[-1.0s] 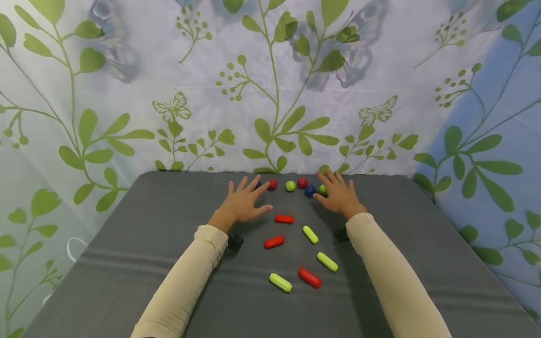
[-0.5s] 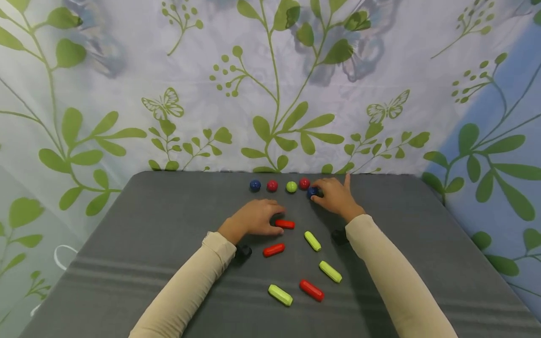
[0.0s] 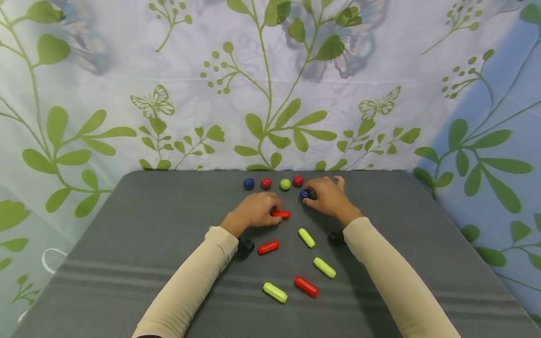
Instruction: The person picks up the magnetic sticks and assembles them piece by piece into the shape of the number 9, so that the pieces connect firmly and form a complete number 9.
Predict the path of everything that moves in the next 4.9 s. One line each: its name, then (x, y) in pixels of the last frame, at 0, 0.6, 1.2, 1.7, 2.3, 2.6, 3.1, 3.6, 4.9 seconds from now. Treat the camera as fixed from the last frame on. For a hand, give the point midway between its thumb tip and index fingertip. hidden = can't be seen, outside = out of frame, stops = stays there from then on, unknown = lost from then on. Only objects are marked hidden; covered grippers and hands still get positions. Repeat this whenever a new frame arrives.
red magnetic stick: (281, 215) (285, 205) stops
blue magnetic ball: (305, 195) (304, 203) (302, 205) (301, 205) (297, 203) stops
red magnetic ball: (265, 183) (265, 183) (265, 183) (265, 183) (265, 183) (265, 183) (266, 184) (266, 185) (270, 203)
left hand: (283, 218) (287, 208) (289, 208) (288, 208) (288, 208) (288, 206) (272, 183) (270, 184) (275, 205)
right hand: (308, 197) (307, 205) (305, 208) (304, 207) (293, 210) stops

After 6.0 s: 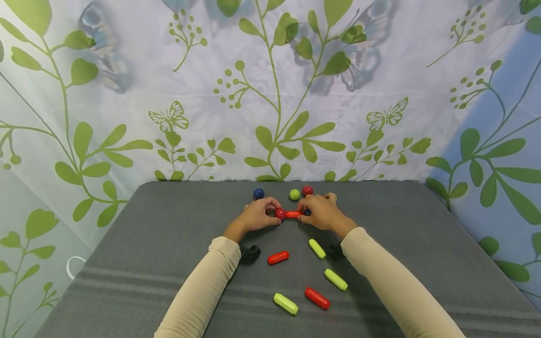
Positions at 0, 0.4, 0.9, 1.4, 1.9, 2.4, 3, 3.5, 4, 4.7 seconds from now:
red magnetic stick: (278, 257) (278, 257) (278, 257) (278, 256) (277, 253) (271, 227) (271, 222) (278, 225) (279, 229) (279, 231)
left hand: (284, 216) (279, 213) (266, 246) (278, 258) (278, 255) (273, 230) (274, 226) (282, 230) stops

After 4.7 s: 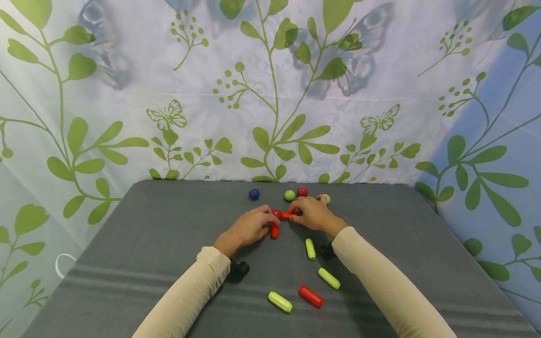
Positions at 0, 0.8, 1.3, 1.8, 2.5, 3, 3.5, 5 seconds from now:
red magnetic ball: (302, 192) (302, 192) (302, 192) (302, 192) (301, 192) (303, 195) (311, 200) (286, 241)
right hand: (293, 218) (293, 219) (294, 214) (308, 188) (307, 191) (308, 196) (316, 201) (292, 243)

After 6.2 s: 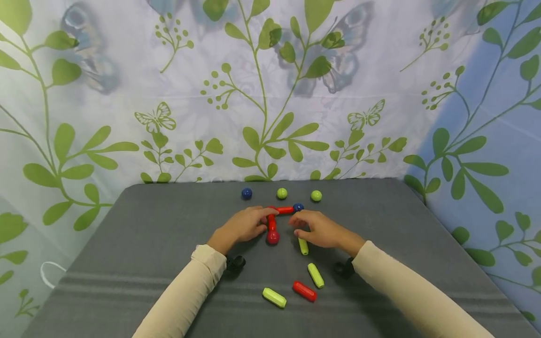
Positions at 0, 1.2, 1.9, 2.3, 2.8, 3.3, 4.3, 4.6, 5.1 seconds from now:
lime green magnetic stick: (303, 245) (303, 237) (291, 235) (290, 236) stops
left hand: (276, 222) (277, 239) (276, 238) (276, 238) (277, 239) (278, 240) (276, 215) stops
right hand: (295, 230) (314, 240) (300, 238) (299, 238) (299, 239) (299, 239) (314, 255) (314, 262) (312, 265)

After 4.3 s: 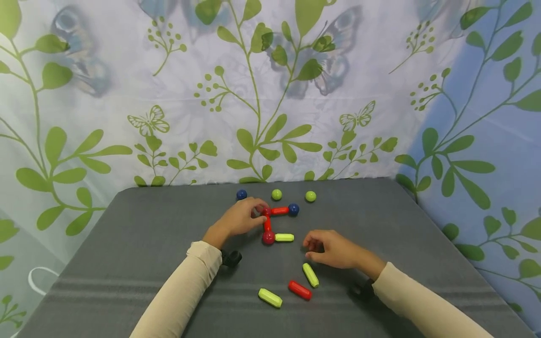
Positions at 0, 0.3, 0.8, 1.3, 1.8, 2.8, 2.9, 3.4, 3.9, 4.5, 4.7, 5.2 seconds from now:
lime green magnetic stick: (310, 275) (310, 275) (310, 276) (310, 278) (310, 278) (301, 233) (300, 230) (300, 231) (297, 226) stops
right hand: (309, 254) (309, 261) (307, 264) (306, 267) (306, 267) (307, 224) (306, 221) (302, 227) (306, 234) (301, 231) (300, 231) (317, 206)

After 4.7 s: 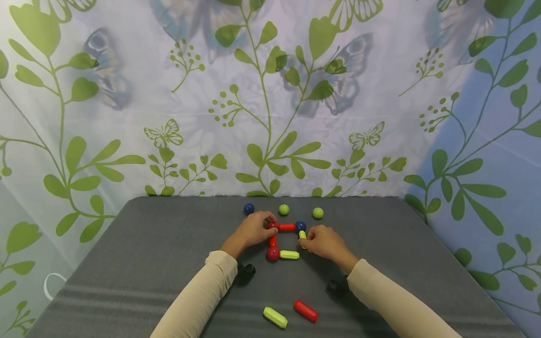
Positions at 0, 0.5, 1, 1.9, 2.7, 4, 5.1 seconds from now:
lime green magnetic ball: (318, 213) (318, 213) (318, 212) (321, 226) (313, 258) (305, 253) (305, 252)
left hand: (280, 227) (277, 227) (288, 244) (288, 258) stops
right hand: (307, 247) (325, 222) (323, 211) (326, 227) (317, 261) (308, 256) (307, 237)

